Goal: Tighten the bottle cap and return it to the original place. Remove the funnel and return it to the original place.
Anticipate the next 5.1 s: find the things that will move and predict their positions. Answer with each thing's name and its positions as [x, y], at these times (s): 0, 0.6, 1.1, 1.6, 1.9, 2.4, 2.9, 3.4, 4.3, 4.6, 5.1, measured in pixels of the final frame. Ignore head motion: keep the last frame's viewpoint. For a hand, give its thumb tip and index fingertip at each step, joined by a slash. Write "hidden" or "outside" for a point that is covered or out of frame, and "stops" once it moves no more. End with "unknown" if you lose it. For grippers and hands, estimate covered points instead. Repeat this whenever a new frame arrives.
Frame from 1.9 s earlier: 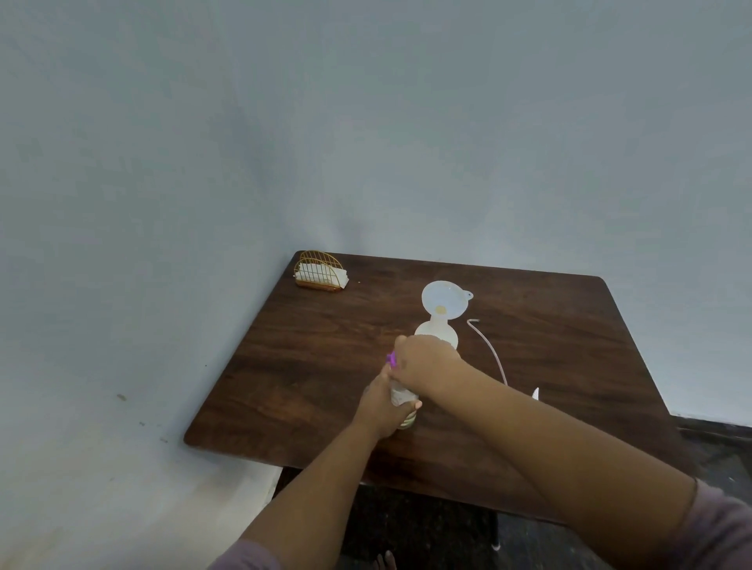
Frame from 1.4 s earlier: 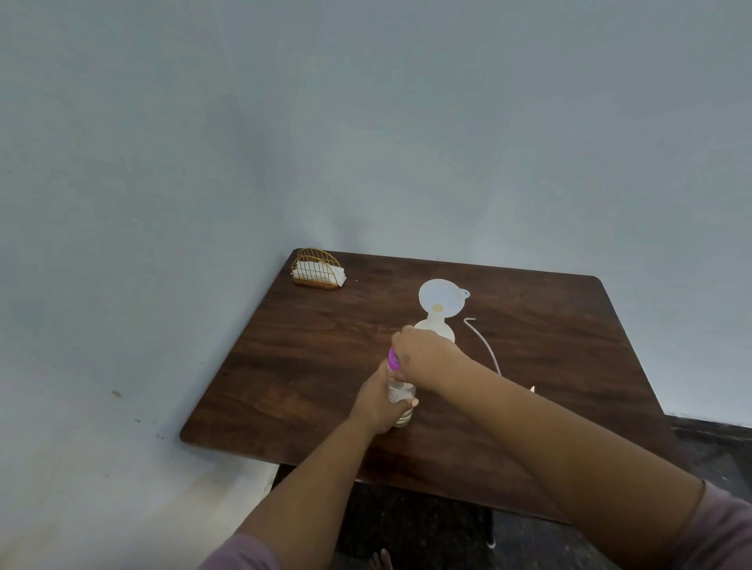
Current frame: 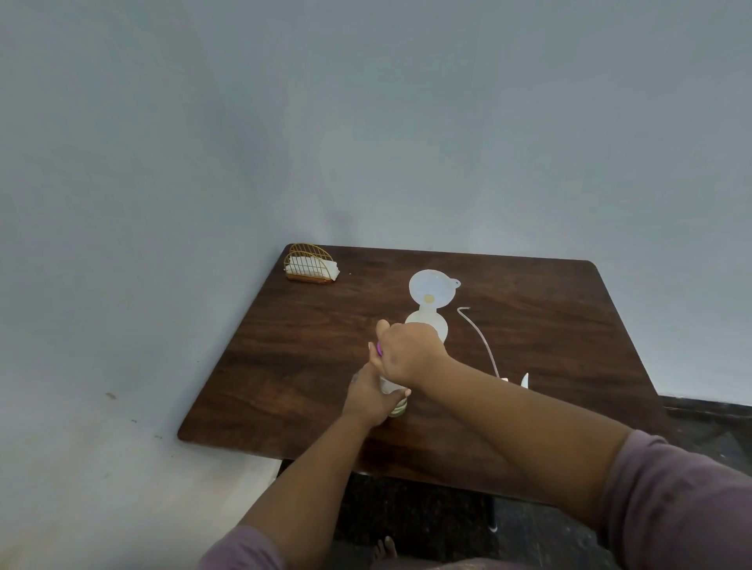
clear slim bottle: [394, 389] [395, 384] [381, 358] [344, 294] [354, 257] [364, 242] stops
purple bottle cap: [381, 348] [386, 345] [362, 322] [333, 254] [345, 217] [359, 206] stops
left hand: [409, 389]/[390, 366] [412, 390]/[388, 358] [380, 356]/[373, 335] [345, 285]/[340, 265] [352, 247]/[347, 229] [362, 230]/[359, 216] [364, 230]/[359, 216] [359, 227]/[345, 206] [394, 254]/[384, 232] [404, 269]/[400, 255] [412, 280]/[413, 276]
right hand: [370, 337]/[389, 339] [379, 364]/[377, 324] [367, 340]/[358, 312] [329, 267]/[330, 243] [338, 228]/[344, 206] [355, 212]/[358, 195] [357, 213]/[359, 198] [353, 207]/[366, 187] [397, 237]/[414, 219] [443, 267]/[463, 253] [449, 283]/[456, 276]

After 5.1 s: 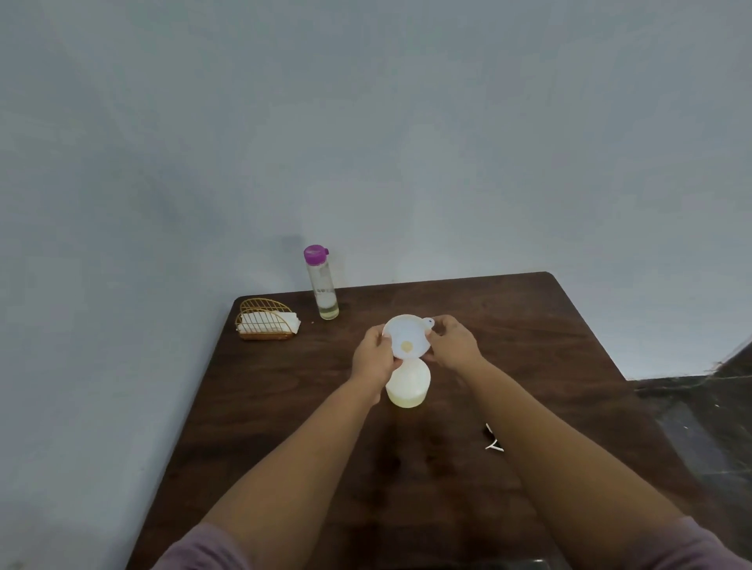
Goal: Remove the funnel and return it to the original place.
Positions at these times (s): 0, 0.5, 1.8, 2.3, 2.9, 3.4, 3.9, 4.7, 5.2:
white plastic funnel: [407, 336] [409, 327] [419, 325] [414, 327] [420, 323] [424, 317] [402, 297] [376, 289] [375, 300]
left hand: [386, 333]/[387, 326] [407, 368]/[387, 344] [413, 358]/[401, 339] [413, 357]/[399, 338] [413, 357]/[403, 339] [407, 347]/[392, 334] [381, 293]/[381, 293] [376, 303]/[366, 285] [374, 308]/[363, 293]
right hand: [427, 331]/[432, 320] [430, 324]/[430, 307] [439, 326]/[441, 311] [438, 327]/[438, 312] [443, 326]/[442, 310] [443, 321]/[444, 311] [434, 282]/[425, 282] [394, 290]/[394, 287] [395, 299]/[396, 298]

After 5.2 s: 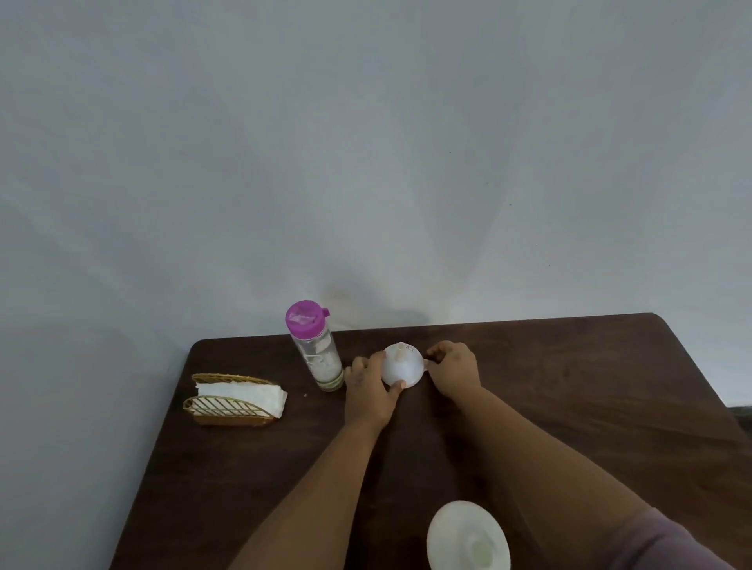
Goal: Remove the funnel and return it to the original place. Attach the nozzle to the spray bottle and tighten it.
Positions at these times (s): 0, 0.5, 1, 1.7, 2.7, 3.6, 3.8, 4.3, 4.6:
white spray nozzle with tube: outside outside outside outside outside outside [583, 569] [462, 560] [485, 525]
left hand: [401, 381]/[382, 351] [416, 413]/[383, 384] outside/[415, 535] outside [499, 548]/[499, 536] outside/[479, 525] outside/[474, 526] outside/[467, 528] outside/[477, 530]
right hand: [430, 359]/[431, 355] [469, 392]/[468, 381] outside/[610, 553] outside outside outside outside outside/[431, 504] outside/[478, 496]

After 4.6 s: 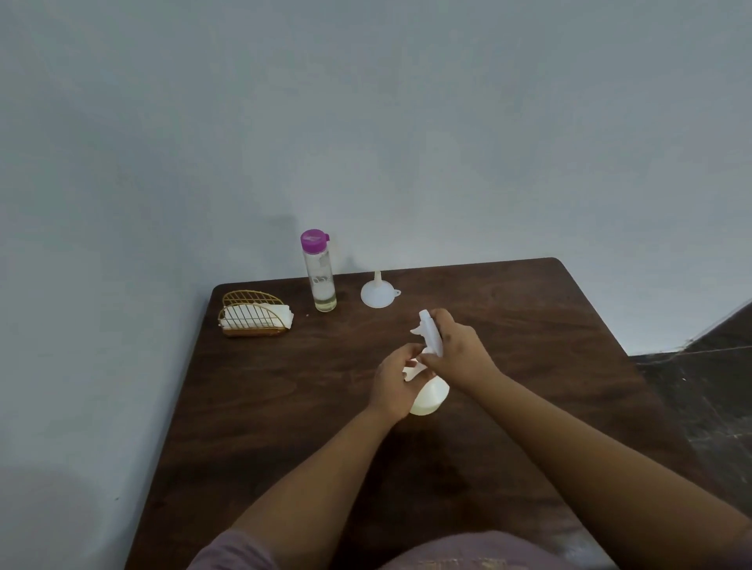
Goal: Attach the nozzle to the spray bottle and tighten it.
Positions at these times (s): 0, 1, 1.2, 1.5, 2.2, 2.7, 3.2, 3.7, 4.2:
white spray nozzle with tube: [429, 333] [430, 364] [431, 360] [416, 353] [440, 340] [440, 375] [428, 359] stops
left hand: [433, 367]/[427, 351] [439, 374]/[426, 348] [443, 374]/[427, 354] [440, 375]/[428, 358] [434, 369]/[426, 354] [430, 373]/[426, 351] [423, 379]/[423, 351] [416, 387]/[417, 354] [424, 385]/[409, 363]
right hand: [417, 357]/[425, 318] [437, 338]/[444, 371] [438, 335]/[446, 346] [432, 360]/[433, 350] [408, 351]/[467, 293] [429, 354]/[426, 319] [434, 377]/[426, 350] [424, 369]/[432, 364] [422, 367]/[427, 359]

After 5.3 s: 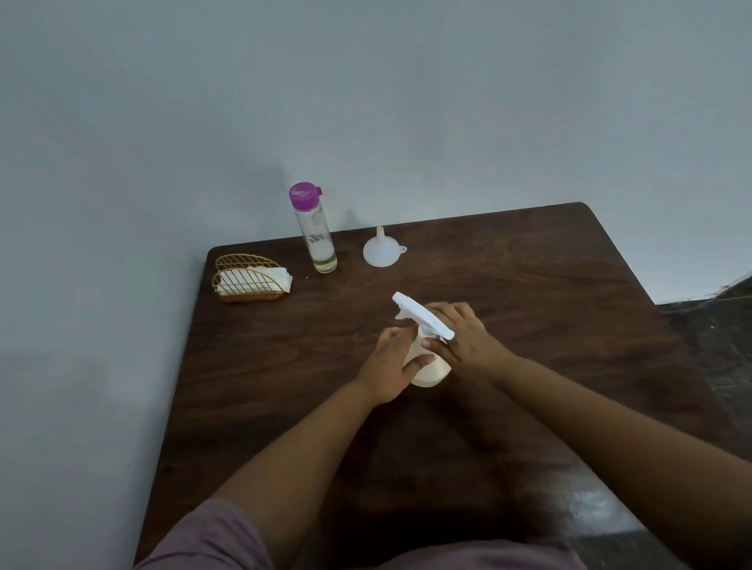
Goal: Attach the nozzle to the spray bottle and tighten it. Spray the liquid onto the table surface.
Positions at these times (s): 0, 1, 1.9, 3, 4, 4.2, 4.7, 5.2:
white spray nozzle with tube: [423, 317] [423, 314] [465, 350] [572, 498] [513, 458] [503, 440] [492, 424] [510, 424]
translucent white spray bottle: [429, 363] [421, 366] [488, 441] outside outside [564, 565] [532, 537] [554, 535]
left hand: [430, 354]/[425, 328] [422, 358]/[420, 325] [514, 448]/[486, 393] outside/[602, 519] [587, 547]/[561, 500] [582, 545]/[547, 486] [550, 522]/[521, 471] [569, 520]/[538, 468]
right hand: [421, 340]/[416, 311] [427, 335]/[422, 324] [439, 366]/[438, 354] [517, 469]/[541, 475] [463, 457]/[475, 423] [468, 437]/[489, 423] [449, 427]/[472, 415] [468, 423]/[488, 422]

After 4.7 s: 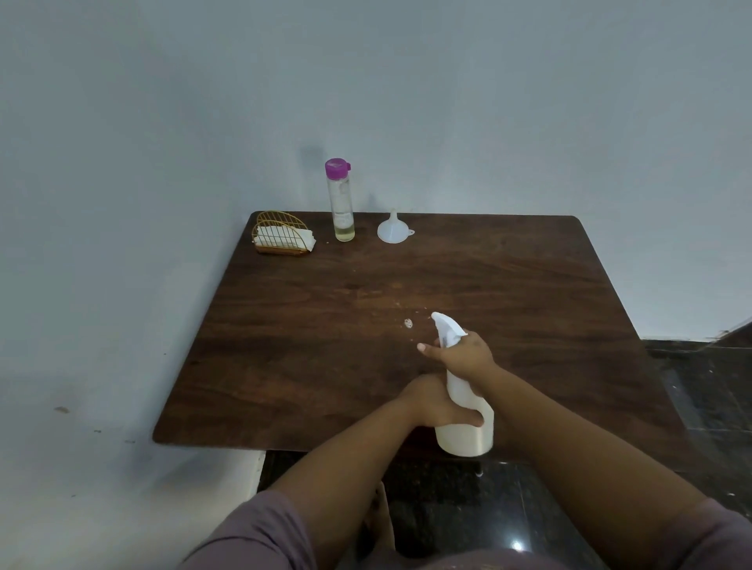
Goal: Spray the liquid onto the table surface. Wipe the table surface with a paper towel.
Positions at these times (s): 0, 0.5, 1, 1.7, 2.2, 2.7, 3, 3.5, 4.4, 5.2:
white spray nozzle with tube: [448, 328] [461, 333] [490, 347] [505, 372] [473, 247] [450, 181] [480, 171] [464, 177] [460, 172] [460, 172]
translucent white spray bottle: [465, 416] [483, 423] [509, 442] [522, 466] [481, 325] [458, 232] [459, 214] [455, 216] stops
left hand: [485, 419]/[473, 391] [501, 424]/[488, 395] [529, 443]/[513, 407] [552, 476]/[527, 423] [497, 337]/[476, 289] [456, 254]/[450, 223] [453, 232]/[451, 200] [450, 236]/[447, 205] [403, 258]/[392, 239] [274, 255]/[263, 243]
right hand: [420, 345]/[441, 347] [436, 348]/[453, 356] [467, 360]/[491, 361] [472, 395]/[491, 371] [468, 327]/[474, 296] [449, 233]/[469, 211] [444, 220]/[466, 206] [440, 215]/[466, 206] [408, 261]/[416, 254] [312, 234]/[311, 231]

